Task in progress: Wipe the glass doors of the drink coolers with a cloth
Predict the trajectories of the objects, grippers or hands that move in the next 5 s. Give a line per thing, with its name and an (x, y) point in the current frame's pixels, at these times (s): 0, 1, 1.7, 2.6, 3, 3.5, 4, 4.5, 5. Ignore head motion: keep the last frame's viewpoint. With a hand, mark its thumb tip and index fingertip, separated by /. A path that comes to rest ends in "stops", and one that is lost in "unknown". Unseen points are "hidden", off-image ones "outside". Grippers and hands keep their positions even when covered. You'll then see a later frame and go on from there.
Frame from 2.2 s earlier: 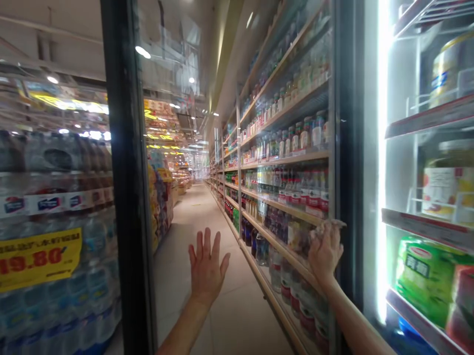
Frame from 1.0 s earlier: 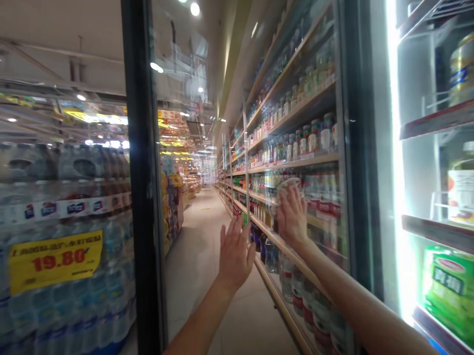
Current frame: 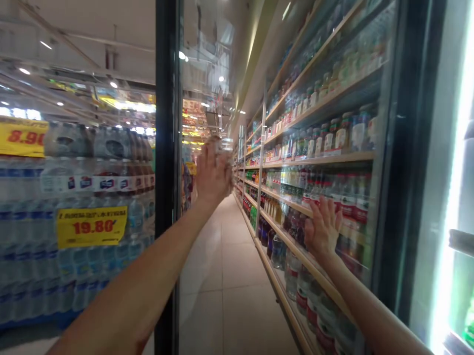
small grey-white cloth: (220, 158) (229, 207) (266, 220) (287, 181) (339, 209) (330, 255) (273, 225) (244, 263) (211, 245)
left hand: (236, 180)/(239, 164) (224, 224)/(237, 214) (258, 227)/(274, 222) (295, 207)/(300, 189) (338, 233)/(351, 222) (324, 260)/(337, 253) (270, 244)/(282, 233) (231, 273)/(245, 269) (209, 259)/(220, 248)
right hand: (307, 220)/(311, 201) (306, 220)/(310, 202) (307, 220)/(311, 201) (338, 233)/(347, 214) (372, 254)/(383, 235) (354, 260)/(363, 241) (307, 237)/(309, 219) (289, 246)/(285, 228) (278, 246)/(272, 229)

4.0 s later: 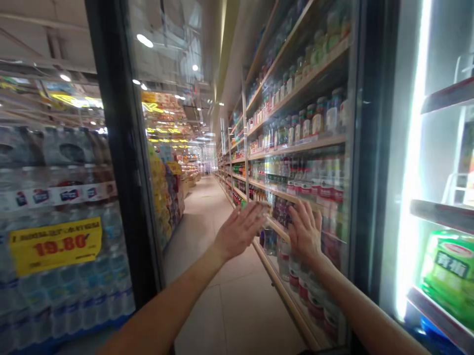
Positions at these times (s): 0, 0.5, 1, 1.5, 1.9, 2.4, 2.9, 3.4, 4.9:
small grey-white cloth: (256, 216) (231, 258) (194, 246) (191, 215) (208, 220) (200, 190) (178, 170) (223, 165) (338, 168)
left hand: (254, 236)/(266, 223) (218, 269)/(232, 263) (194, 260)/(204, 247) (194, 236)/(199, 218) (204, 230)/(212, 214) (200, 206)/(208, 189) (190, 186)/(186, 164) (226, 195)/(218, 169) (209, 204)/(202, 184)
right hand: (290, 223)/(291, 206) (273, 235)/(267, 218) (263, 236)/(255, 220) (255, 228)/(246, 211) (256, 228)/(247, 214) (261, 223)/(254, 207) (266, 219)/(260, 203) (223, 195)/(218, 175) (318, 178)/(330, 161)

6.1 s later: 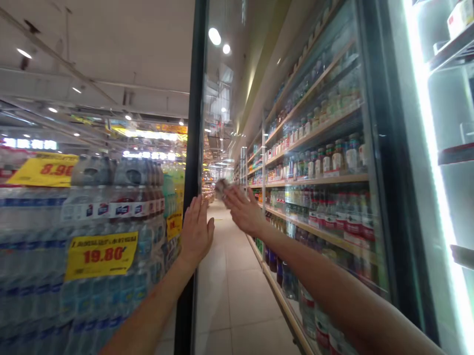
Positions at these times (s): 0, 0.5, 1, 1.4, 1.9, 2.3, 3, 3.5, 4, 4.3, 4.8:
small grey-white cloth: (224, 190) (210, 237) (261, 219) (286, 223) (281, 245) (313, 256) (352, 267) (352, 263) (262, 232) (213, 270) (227, 255)
left hand: (210, 218)/(208, 200) (195, 229)/(190, 210) (217, 262)/(217, 240) (234, 276)/(232, 255) (241, 281)/(237, 261) (243, 282)/(238, 261) (244, 283)/(238, 262) (245, 283)/(238, 263) (217, 312)/(212, 286) (190, 319)/(184, 293) (201, 313)/(196, 288)
right hand: (233, 207)/(223, 195) (218, 243)/(205, 236) (263, 249)/(254, 235) (283, 253)/(277, 238) (284, 264)/(277, 247) (301, 276)/(301, 256) (335, 283)/(339, 264) (333, 275)/(338, 256) (265, 267)/(253, 253) (224, 299)/(208, 287) (234, 289)/(221, 274)

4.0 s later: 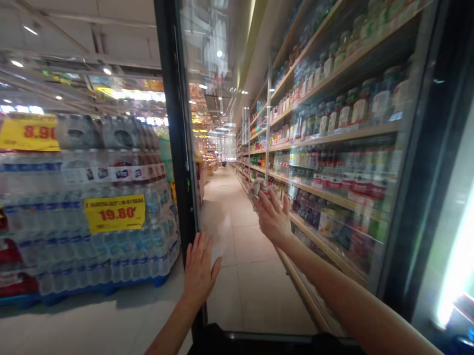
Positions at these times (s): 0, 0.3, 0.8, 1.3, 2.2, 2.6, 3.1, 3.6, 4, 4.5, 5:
small grey-white cloth: (261, 192) (213, 226) (226, 214) (255, 233) (360, 186) (363, 190) (327, 181) (328, 170) (313, 167) (314, 148) (216, 190)
left hand: (218, 259)/(211, 239) (194, 263)/(185, 245) (203, 259)/(196, 241) (230, 243)/(225, 224) (244, 218)/(239, 199) (245, 217)/(239, 200) (244, 218)/(239, 200) (249, 208)/(240, 188) (247, 208)/(240, 190) unknown
right hand: (263, 224)/(252, 211) (224, 249)/(209, 240) (233, 241)/(220, 229) (262, 238)/(250, 230) (330, 205)/(341, 188) (336, 202)/(352, 184) (322, 199)/(323, 181) (324, 189)/(321, 171) (308, 184)/(305, 168) (296, 179)/(299, 160) (228, 201)/(214, 191)

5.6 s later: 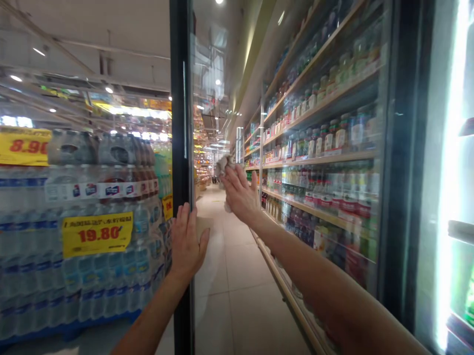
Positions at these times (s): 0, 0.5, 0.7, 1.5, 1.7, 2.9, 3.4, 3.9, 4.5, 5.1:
small grey-white cloth: (226, 171) (276, 197) (356, 187) (374, 180) (307, 199) (311, 182) (291, 208) (291, 211) (232, 168) (257, 189)
left hand: (206, 229)/(196, 209) (237, 216)/(232, 197) (246, 216)/(242, 198) (248, 217)/(241, 197) (248, 217)/(242, 197) (260, 225)/(260, 206) (290, 211)/(294, 196) (286, 220)/(298, 207) (237, 175)/(238, 158) (257, 199)/(265, 187)
right hand: (227, 204)/(217, 189) (282, 209)/(275, 195) (331, 202)/(342, 186) (343, 195)/(354, 180) (312, 215)/(305, 199) (299, 204)/(301, 186) (327, 216)/(336, 197) (325, 220)/(327, 203) stops

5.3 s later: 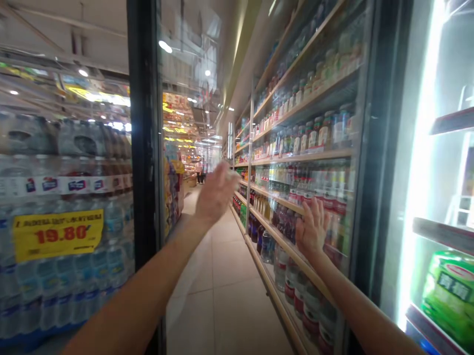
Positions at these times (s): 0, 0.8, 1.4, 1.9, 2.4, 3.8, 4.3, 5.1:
small grey-white cloth: (230, 178) (188, 177) (284, 215) (308, 191) (330, 220) (237, 218) (216, 262) (197, 227)
left hand: (236, 192)/(247, 178) (210, 193)/(214, 178) (274, 211)/(290, 205) (311, 212)/(319, 203) (328, 245)/(334, 234) (235, 247)/(246, 239) (207, 265)/(221, 262) (200, 244)/(210, 232)
right hand: (299, 218)/(304, 201) (300, 219)/(304, 201) (302, 220)/(308, 201) (335, 238)/(343, 220) (350, 252)/(355, 234) (276, 247)/(274, 229) (260, 247)/(254, 228) (261, 243)/(256, 225)

